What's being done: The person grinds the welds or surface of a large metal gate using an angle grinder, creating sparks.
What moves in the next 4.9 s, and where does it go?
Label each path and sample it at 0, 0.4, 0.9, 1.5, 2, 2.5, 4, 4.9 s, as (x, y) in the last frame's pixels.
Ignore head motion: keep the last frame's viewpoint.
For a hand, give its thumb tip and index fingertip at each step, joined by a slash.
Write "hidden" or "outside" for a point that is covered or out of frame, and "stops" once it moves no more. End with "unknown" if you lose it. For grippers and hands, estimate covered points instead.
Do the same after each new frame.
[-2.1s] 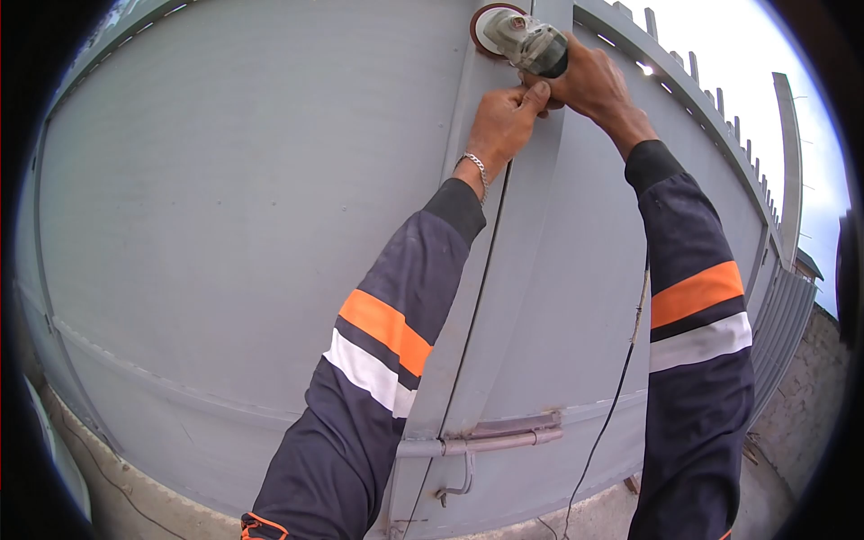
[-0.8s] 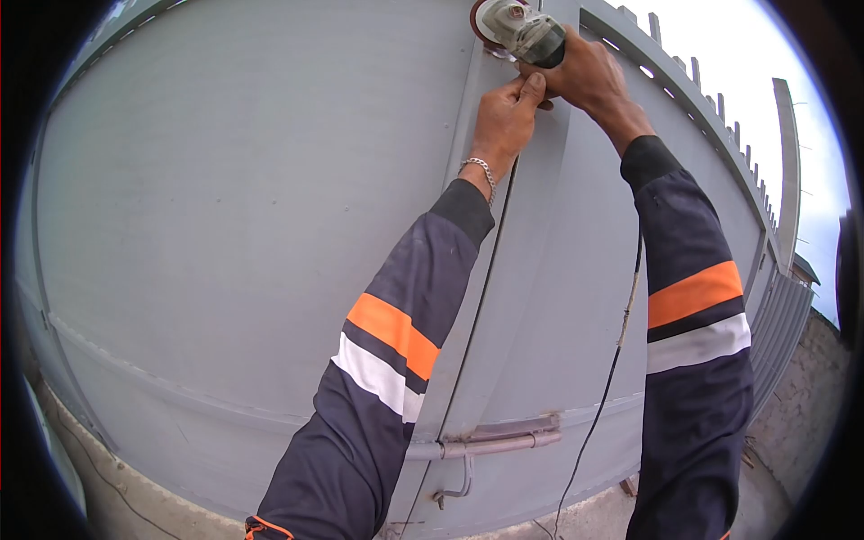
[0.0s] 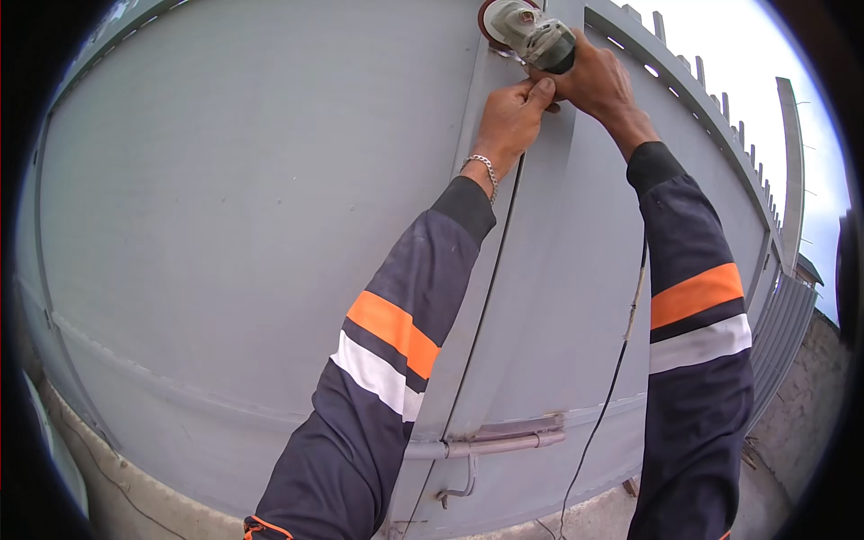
grey angle grinder with red disc: (537, 36) (537, 37) (531, 33) (535, 32) (541, 40) (536, 37) (545, 38) (606, 74)
left hand: (553, 77)/(561, 92) (553, 74)/(561, 92) (551, 73)/(561, 91) (555, 74)/(564, 92) (560, 78)/(559, 105) (559, 77)/(559, 99) (565, 81)/(565, 100) (604, 128)/(586, 121)
right hand: (531, 70)/(557, 44) (531, 69)/(554, 41) (527, 69)/(550, 41) (532, 68)/(559, 42) (537, 74)/(562, 51) (534, 71)/(559, 46) (541, 72)/(567, 47) (591, 101)/(622, 87)

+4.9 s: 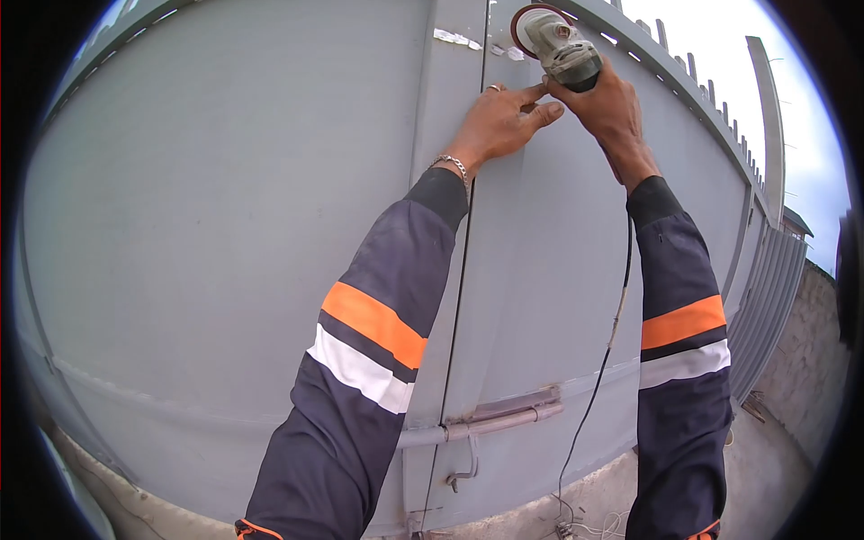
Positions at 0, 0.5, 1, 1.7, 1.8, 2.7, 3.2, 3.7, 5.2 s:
grey angle grinder with red disc: (562, 53) (709, 329) (553, 527) outside outside outside outside (437, 539) (438, 523)
left hand: (563, 109)/(545, 102) (572, 351)/(552, 325) outside outside outside outside outside outside/(427, 536) (437, 537)/(437, 525)
right hand: (548, 82)/(580, 64) (684, 350)/(691, 351) (560, 514)/(555, 520) outside outside outside outside (426, 535)/(430, 536) (426, 522)/(434, 520)

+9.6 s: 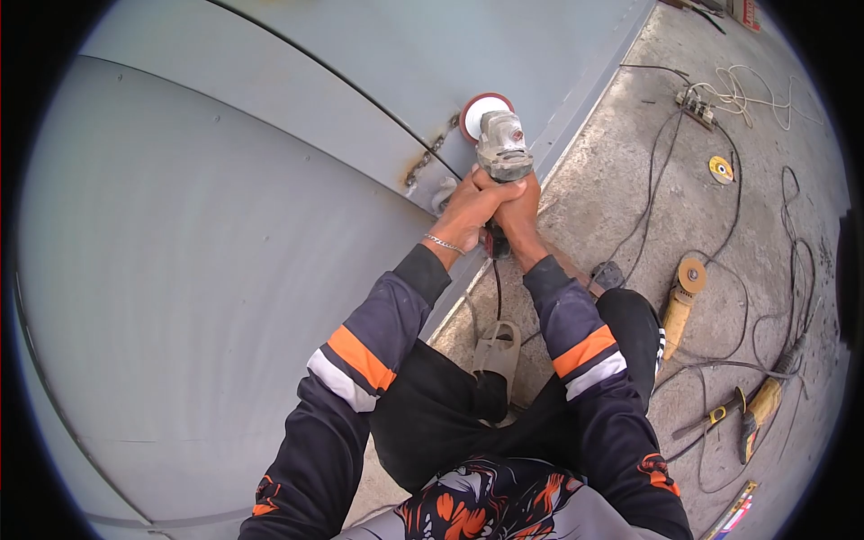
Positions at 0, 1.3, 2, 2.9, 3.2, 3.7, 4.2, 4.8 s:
grey angle grinder with red disc: (502, 153) (501, 154) (543, 162) (497, 155) (496, 159) (490, 162) (489, 168) (488, 171)
left hand: (525, 182)/(508, 162) (521, 184)/(503, 166) (567, 207)/(535, 177) (519, 185)/(502, 167) (518, 190)/(500, 170) (519, 195)/(498, 173) (518, 198)/(497, 177) (519, 201)/(496, 177)
right hand: (475, 172)/(495, 158) (473, 173)/(498, 157) (513, 176)/(526, 175) (471, 176)/(503, 156) (470, 179)/(501, 164) (469, 187)/(499, 162) (467, 193)/(499, 170) (468, 195)/(497, 171)

